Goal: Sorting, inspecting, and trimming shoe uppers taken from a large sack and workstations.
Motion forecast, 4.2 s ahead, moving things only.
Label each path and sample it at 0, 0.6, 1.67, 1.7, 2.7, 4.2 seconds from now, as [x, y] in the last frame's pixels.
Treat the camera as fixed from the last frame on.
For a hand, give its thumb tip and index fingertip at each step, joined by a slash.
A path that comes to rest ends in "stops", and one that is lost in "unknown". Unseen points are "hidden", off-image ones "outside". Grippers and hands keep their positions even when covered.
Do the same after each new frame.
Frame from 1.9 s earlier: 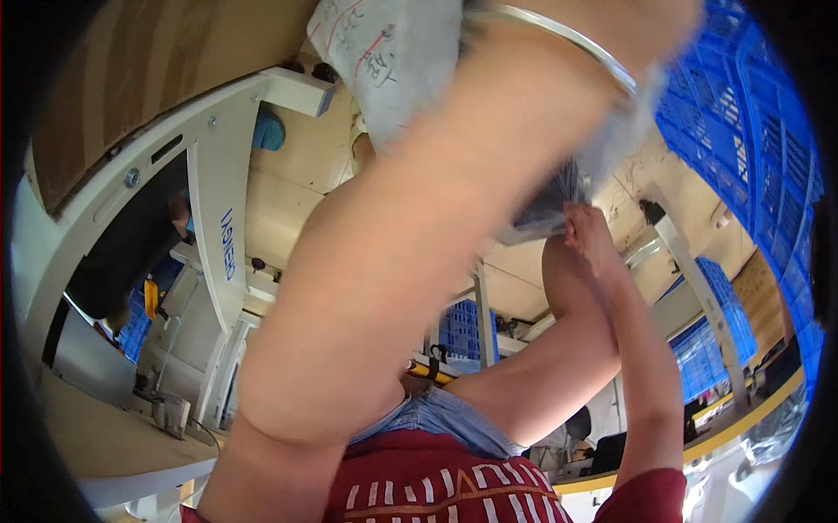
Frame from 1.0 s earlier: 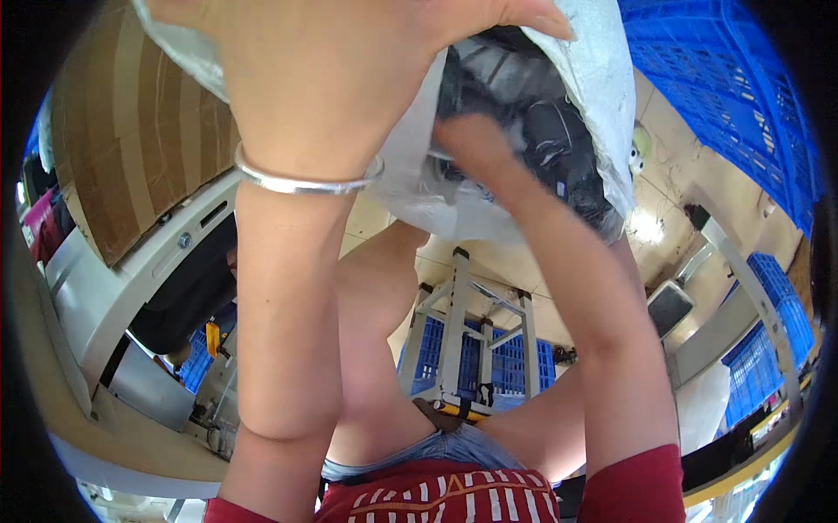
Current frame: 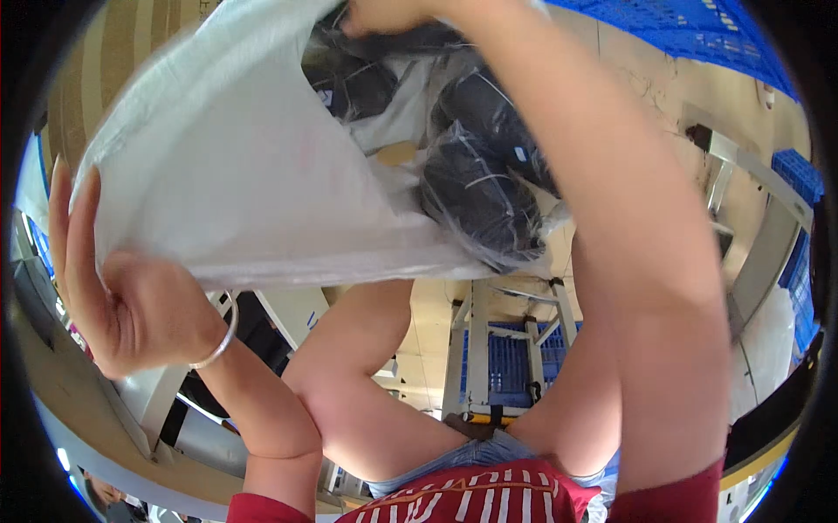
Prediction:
white woven sack: [314, 157] [369, 121] [348, 147] [348, 147] [432, 114] [433, 146]
bagged dark bundle with two labels: [354, 85] hidden [677, 229] [683, 230] [481, 169] [418, 217]
left hand: [113, 236]/[82, 182] [125, 250]/[108, 218] [565, 125]/[522, 86] [602, 130]/[572, 118] [429, 245]/[426, 227] [379, 219]/[373, 220]
right hand: [367, 42]/[382, 35] [360, 102]/[395, 95] [733, 349]/[729, 292] [734, 358]/[734, 304] [512, 219]/[503, 214] [364, 279]/[357, 257]

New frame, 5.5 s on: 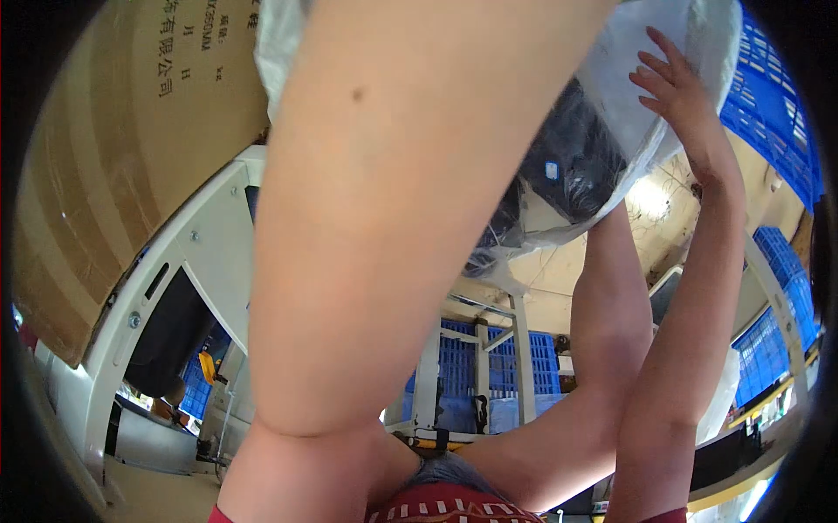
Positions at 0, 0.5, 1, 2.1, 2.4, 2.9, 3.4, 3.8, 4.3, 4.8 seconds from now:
white woven sack: [615, 105] [508, 57] [469, 42] [403, 66] [420, 66] [538, 0] [564, 6] outside outside [441, 38]
knotted bag of black uppers: hidden outside outside [448, 8] [484, 139] [528, 124] stops
large bag of grey uppers: hidden hidden hidden hidden outside outside [485, 50] [402, 72] [423, 32] outside

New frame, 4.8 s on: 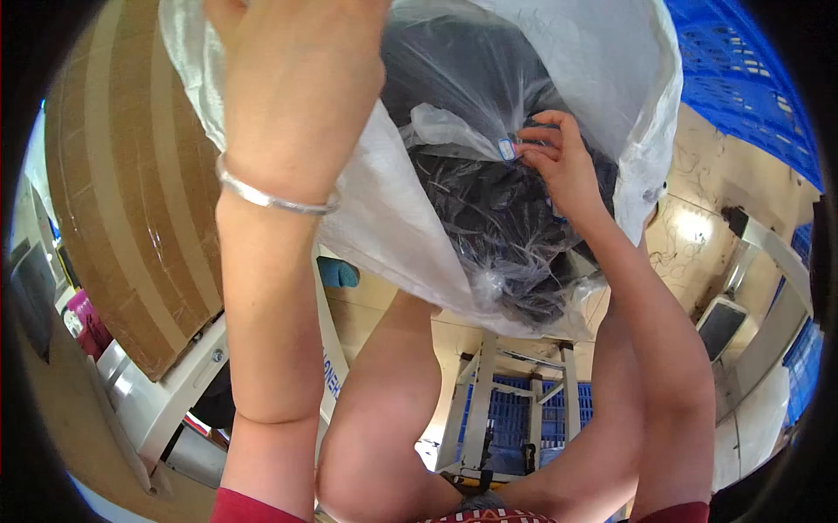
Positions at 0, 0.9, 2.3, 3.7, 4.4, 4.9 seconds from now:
white woven sack: [452, 157] [498, 188] [511, 102] stops
large bag of grey uppers: [465, 78] [485, 86] [621, 286] outside [469, 496] [511, 342]
left hand: outside [399, 297]/[436, 254] [674, 488]/[649, 469] unknown
right hand: [528, 153]/[531, 125] [607, 296]/[605, 282] [582, 285]/[580, 260] outside [514, 484]/[517, 454] [595, 315]/[576, 291]

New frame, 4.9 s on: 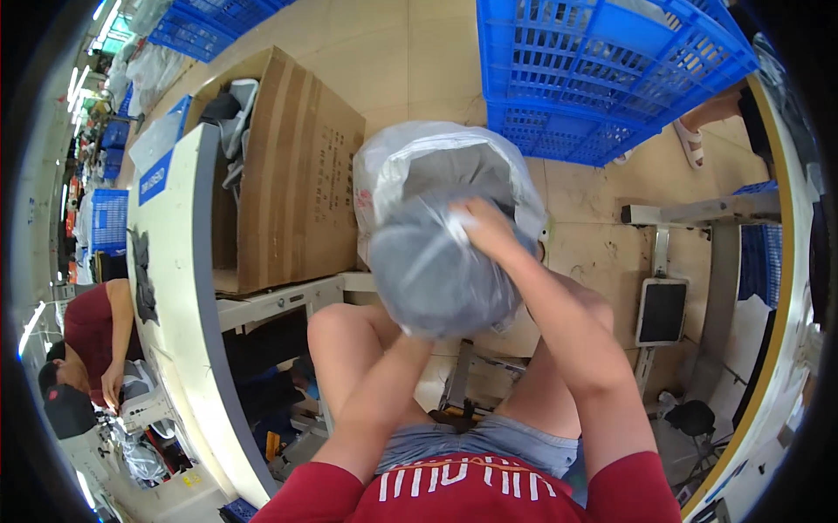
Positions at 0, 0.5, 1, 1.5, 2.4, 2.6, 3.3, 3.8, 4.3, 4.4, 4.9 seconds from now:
white woven sack: [445, 177] [431, 209] [431, 224] [431, 241] [439, 240] [437, 235] [420, 228] [414, 222] [400, 220] stops
bagged bundle of black uppers: [477, 276] [477, 276] [477, 276] [477, 276] [477, 276] [477, 276] [477, 276] [477, 276] [475, 252] stops
knotted bag of black uppers: [457, 241] [457, 241] [449, 242] [449, 242] [435, 247] [436, 243] [448, 244] [425, 218] [405, 231] stops
large bag of grey uppers: [443, 265] [438, 181] stops
left hand: [443, 279]/[429, 256] [424, 259]/[428, 240] [441, 288]/[462, 255] [442, 287]/[470, 258] [410, 267]/[421, 269] [397, 250]/[398, 234] [368, 268]/[378, 264] [370, 265]/[381, 255] [365, 272]/[369, 265] stops
right hand: [450, 211]/[454, 221] [511, 232]/[505, 221] [536, 251]/[525, 227] [538, 243]/[530, 220] [518, 245]/[529, 220] [519, 242]/[525, 218] [467, 236]/[465, 232] [392, 231]/[390, 225] [457, 276]/[456, 274] stops

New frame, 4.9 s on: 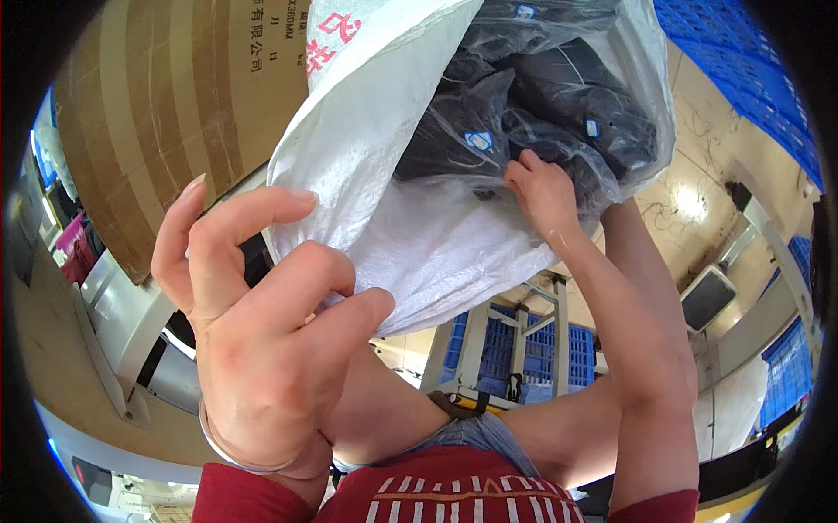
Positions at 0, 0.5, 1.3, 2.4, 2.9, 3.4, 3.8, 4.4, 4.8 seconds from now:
white woven sack: [452, 157] [464, 155] [481, 144] [465, 112] [463, 105] [443, 102] [414, 118] [424, 109] [433, 111]
bagged bundle of black uppers: [563, 160] [521, 161] [502, 169] [476, 45] [442, 62] outside stops
small clear bag of dark pieces: hidden hidden hidden hidden hidden [426, 65] [474, 118] [561, 101] [551, 54]
left hand: [354, 321]/[363, 302] [356, 329]/[372, 314] [353, 323]/[366, 303] [226, 260]/[235, 232] [257, 258]/[238, 259] [250, 227]/[241, 217] [256, 259]/[259, 236] [283, 263]/[293, 234] [306, 255]/[297, 237]
right hand: [515, 182]/[515, 180] [555, 192]/[562, 150] [400, 238]/[405, 236] [341, 177]/[333, 157] [500, 87]/[503, 99] [414, 108]/[412, 83] [500, 119]/[496, 121] [589, 40]/[580, 53] [544, 32]/[533, 27]

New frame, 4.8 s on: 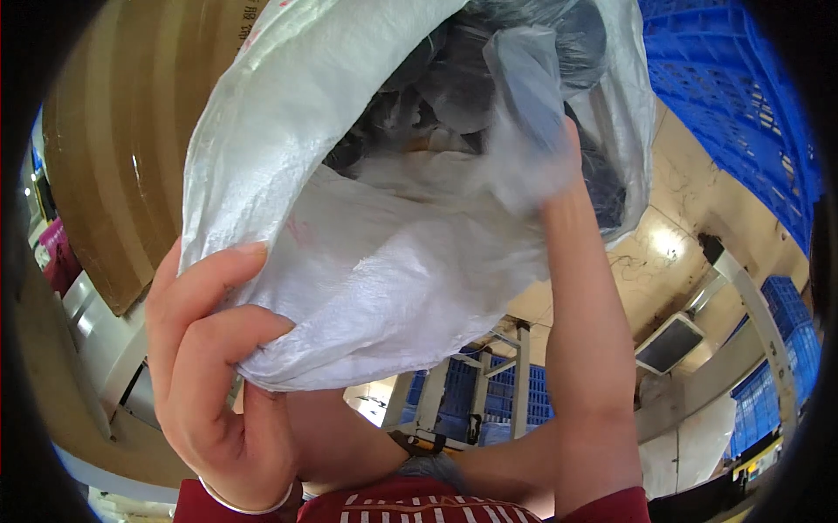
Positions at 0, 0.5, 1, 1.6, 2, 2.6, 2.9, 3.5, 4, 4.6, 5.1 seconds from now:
white woven sack: [393, 196] [405, 191] [583, 115] [494, 96] [475, 97] stops
small clear bag of dark pieces: [526, 118] [561, 157] [542, 184] hidden hidden hidden hidden hidden hidden hidden hidden
left hand: [269, 350]/[261, 343] [270, 353]/[277, 342] [325, 295]/[349, 265] [408, 217]/[403, 182] [381, 313]/[369, 285] [358, 299]/[352, 273] [352, 294]/[351, 271] [350, 293]/[346, 275] [355, 300]/[353, 280] [351, 319]/[349, 292] [339, 310]/[335, 289]
right hand: [523, 95]/[512, 88] [548, 86]/[554, 104] [505, 180]/[506, 176] [684, 511]/[691, 506] [682, 508]/[681, 508] [682, 508]/[681, 509] [684, 505]/[683, 507] [683, 508]/[681, 510] [698, 507]/[706, 506] unknown

